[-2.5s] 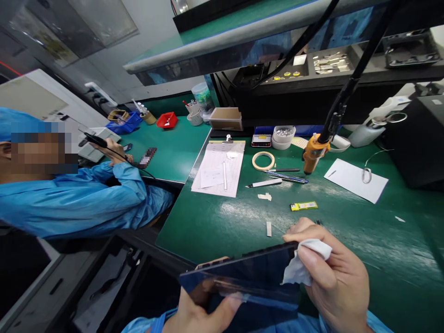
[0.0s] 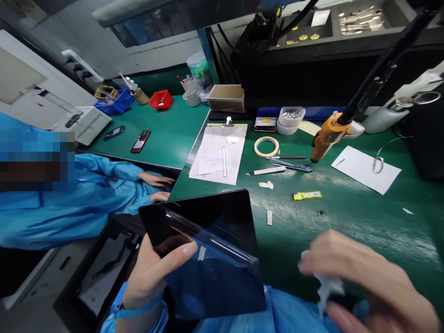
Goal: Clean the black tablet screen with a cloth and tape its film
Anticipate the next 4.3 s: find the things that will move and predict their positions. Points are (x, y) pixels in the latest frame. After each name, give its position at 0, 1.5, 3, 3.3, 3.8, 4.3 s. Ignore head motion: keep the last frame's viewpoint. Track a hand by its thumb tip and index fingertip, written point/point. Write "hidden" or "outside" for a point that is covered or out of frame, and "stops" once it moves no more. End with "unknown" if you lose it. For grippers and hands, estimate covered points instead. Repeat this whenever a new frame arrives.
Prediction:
black tablet with protective film: (207, 254) (207, 238) (219, 241) (221, 244) (225, 248) (227, 249)
white cleaning cloth: (326, 285) (315, 257) stops
white and black utility knife: (267, 171) (297, 194) (324, 207) (343, 210) (364, 210) (367, 211)
left hand: (198, 234)/(185, 216) (197, 226)/(189, 209) (211, 230)/(201, 223) (213, 233)/(202, 226) (216, 236)/(205, 228) (219, 235)/(205, 229)
right hand: (309, 267)/(299, 251) (305, 196)/(304, 197) (308, 202)/(310, 209) (331, 199)/(305, 199) (353, 200)/(323, 202) (355, 199)/(325, 203)

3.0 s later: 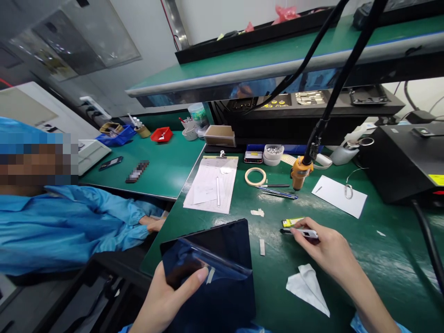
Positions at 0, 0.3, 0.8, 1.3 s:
black tablet with protective film: (212, 275) (213, 278) (217, 281) (219, 282)
white and black utility knife: (301, 232) (311, 233) (326, 233) (328, 234)
right hand: (290, 228)/(295, 234) (304, 224)/(288, 225) (321, 224)/(303, 227) (322, 223)/(304, 228)

